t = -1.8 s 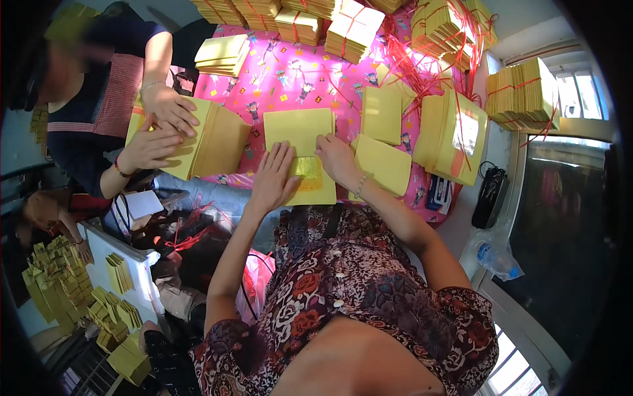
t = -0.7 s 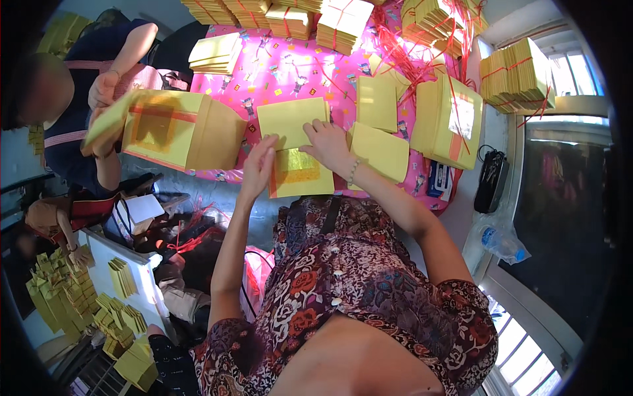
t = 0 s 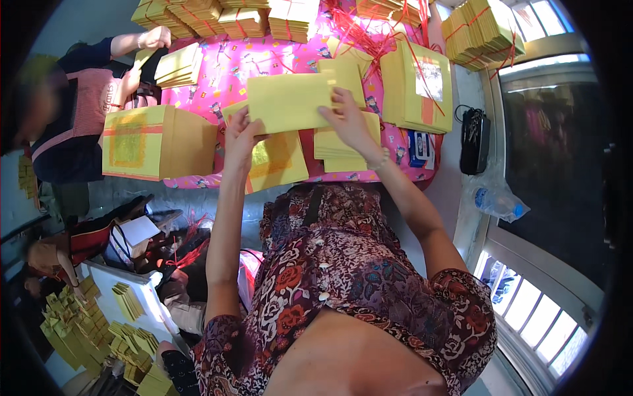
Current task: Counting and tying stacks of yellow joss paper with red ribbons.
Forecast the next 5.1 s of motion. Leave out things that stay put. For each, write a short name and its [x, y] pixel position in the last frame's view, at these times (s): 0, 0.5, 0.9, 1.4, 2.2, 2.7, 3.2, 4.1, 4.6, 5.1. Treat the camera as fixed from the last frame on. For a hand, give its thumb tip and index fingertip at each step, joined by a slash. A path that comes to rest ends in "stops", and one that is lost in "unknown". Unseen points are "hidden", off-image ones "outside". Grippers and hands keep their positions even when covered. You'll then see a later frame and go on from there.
yellow joss paper sheaf: [290, 102] [348, 130] [345, 129] [350, 127] stops
yellow joss paper sheaf: [271, 156] [271, 156] [271, 156] [271, 156] [259, 139] [258, 140] [256, 137] [254, 130] [249, 115] [253, 113]
left hand: [259, 120]/[256, 107] [321, 135]/[316, 128] [319, 138]/[312, 124] [296, 153]/[292, 140] [277, 187]/[271, 171] [277, 175]/[271, 174] [275, 167]/[271, 167] [274, 162]/[269, 157] [291, 153]/[284, 125] unknown
right hand: [320, 111]/[328, 94] [370, 136]/[377, 128] [368, 138]/[374, 129] [355, 135]/[359, 123] [306, 182]/[298, 164] [300, 173]/[302, 164] [296, 159]/[303, 157] [295, 156]/[300, 148] [279, 106]/[280, 97] [268, 107]/[261, 93]

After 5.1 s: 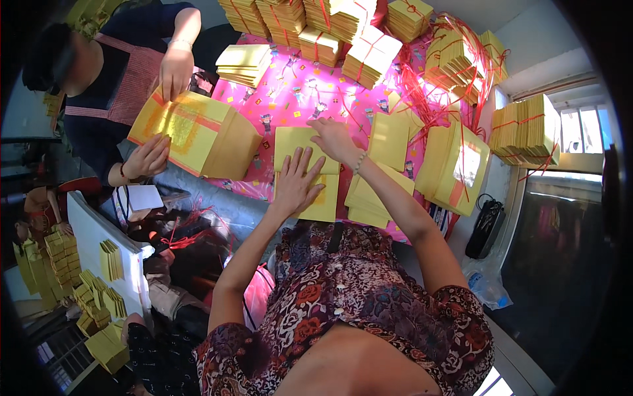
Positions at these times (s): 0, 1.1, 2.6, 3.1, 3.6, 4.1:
yellow joss paper sheaf: [307, 148] [307, 150] [312, 148] [313, 148] [315, 143] [391, 163]
right hand: [314, 139]/[312, 124] [313, 137]/[310, 126] [317, 173]/[325, 162] [316, 169]/[326, 154] [320, 164]/[326, 156] [397, 172]/[408, 164]

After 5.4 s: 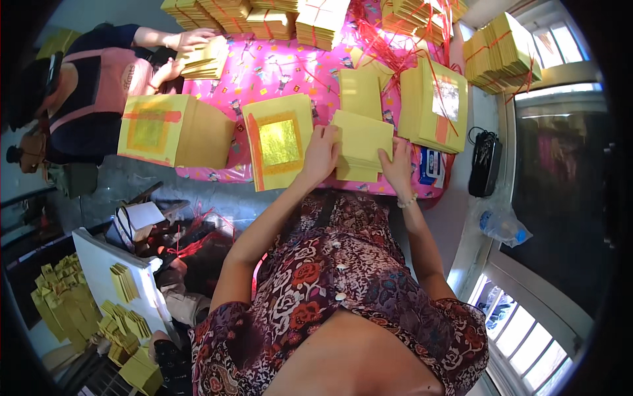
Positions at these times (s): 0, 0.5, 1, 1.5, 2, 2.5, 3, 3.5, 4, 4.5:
yellow joss paper sheaf: [279, 141] [279, 141] [279, 141] [279, 141] [284, 140] [285, 140] [283, 137] [283, 138] [277, 128] [277, 120]
left hand: [334, 145]/[333, 128] [290, 163]/[275, 138] [293, 193]/[254, 146] [290, 194]/[269, 150] [289, 192]/[287, 168] [284, 182]/[280, 177] [282, 171]/[279, 172] [281, 171]/[276, 175] [275, 158]/[265, 139] [302, 152]/[293, 124]
right hand: [380, 152]/[394, 139] [347, 131]/[349, 116] [296, 110]/[293, 92] [299, 111]/[297, 95] [312, 181]/[307, 162] [310, 174]/[316, 169] [308, 167]/[315, 165] [307, 167]/[314, 165] [299, 122]/[306, 120] [295, 103]/[301, 98]

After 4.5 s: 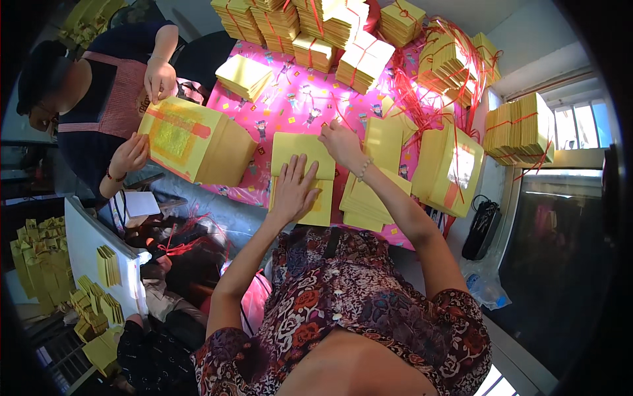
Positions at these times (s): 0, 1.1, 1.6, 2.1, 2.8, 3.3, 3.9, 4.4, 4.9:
yellow joss paper sheaf: [303, 155] [301, 159] [305, 157] [305, 157] [301, 155] [302, 156] [353, 150] [376, 187] [373, 192]
left hand: [317, 189]/[315, 162] [326, 197]/[318, 164] [328, 199]/[318, 165] [315, 202]/[308, 166] [292, 204]/[291, 171] [277, 168]/[276, 153] [309, 153]/[313, 141] [350, 188]/[351, 177] [349, 193]/[346, 179]
right hand: [320, 140]/[327, 136] [312, 143]/[309, 137] [323, 184]/[327, 174] [312, 182]/[323, 175] [305, 182]/[317, 172] [310, 179]/[314, 171] [366, 164]/[376, 150] [390, 197]/[403, 187] [387, 205]/[402, 192]

